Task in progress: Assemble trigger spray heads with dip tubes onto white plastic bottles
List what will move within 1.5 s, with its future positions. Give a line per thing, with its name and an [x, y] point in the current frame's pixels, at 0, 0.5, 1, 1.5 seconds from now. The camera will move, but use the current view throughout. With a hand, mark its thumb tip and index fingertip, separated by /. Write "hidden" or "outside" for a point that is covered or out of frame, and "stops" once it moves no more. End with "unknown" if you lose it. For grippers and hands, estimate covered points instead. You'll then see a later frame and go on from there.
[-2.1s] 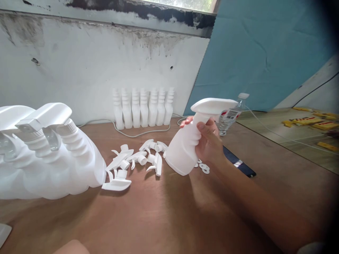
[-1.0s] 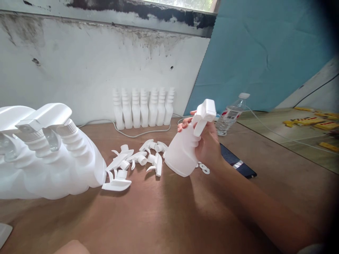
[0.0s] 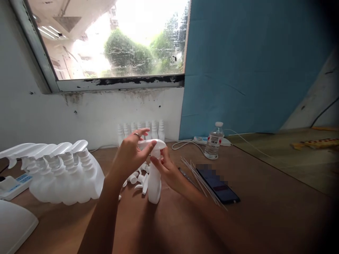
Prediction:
left hand: [154, 140]/[152, 132] [156, 148]/[159, 147] [157, 150]/[159, 149] [157, 151]/[158, 150]

